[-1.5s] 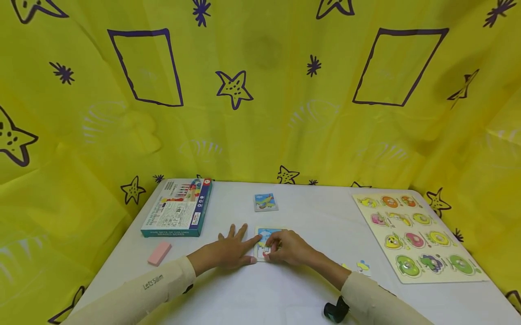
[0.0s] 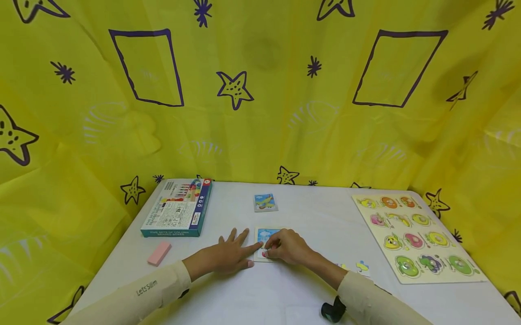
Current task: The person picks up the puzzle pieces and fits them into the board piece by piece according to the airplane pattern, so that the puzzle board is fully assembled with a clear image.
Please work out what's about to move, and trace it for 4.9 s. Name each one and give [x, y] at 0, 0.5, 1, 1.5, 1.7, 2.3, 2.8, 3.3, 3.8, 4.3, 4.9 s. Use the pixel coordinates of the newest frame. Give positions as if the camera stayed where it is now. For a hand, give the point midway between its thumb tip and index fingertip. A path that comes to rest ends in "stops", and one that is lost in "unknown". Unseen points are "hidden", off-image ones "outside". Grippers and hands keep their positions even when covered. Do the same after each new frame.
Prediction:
red, yellow and blue jigsaw piece: [344, 266] [344, 266] [344, 266] [344, 266] [341, 269] [342, 269] [342, 269] [343, 268] [336, 262] [325, 257] [310, 257]
right hand: [269, 254] [273, 250] [307, 241] [342, 258] [346, 267] [346, 271] [348, 274] [347, 275] [338, 270] [326, 259] [313, 258]

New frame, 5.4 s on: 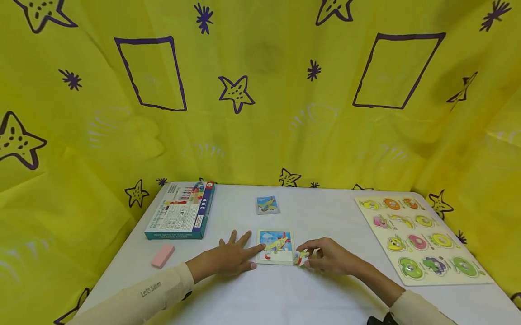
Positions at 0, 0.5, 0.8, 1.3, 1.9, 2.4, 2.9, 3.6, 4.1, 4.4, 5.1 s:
red, yellow and blue jigsaw piece: [302, 258] [288, 254] [279, 254] [274, 255] stops
right hand: [305, 260] [293, 257] [285, 255] [279, 257] [282, 257] [282, 257] [282, 257] [282, 257] [283, 256] [290, 252] [355, 257]

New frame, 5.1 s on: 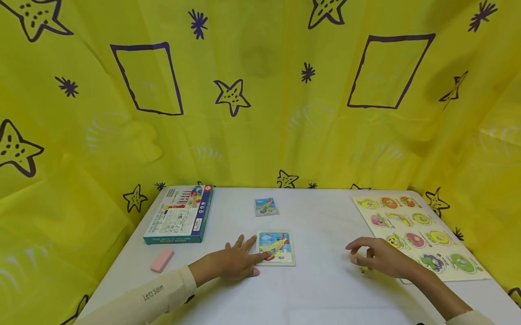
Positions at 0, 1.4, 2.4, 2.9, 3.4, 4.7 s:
blue and yellow jigsaw piece: [364, 269] [365, 268] [346, 268] [332, 266] [317, 264] [290, 253]
right hand: [353, 256] [369, 271] [347, 264] [335, 266] [322, 264] [298, 255]

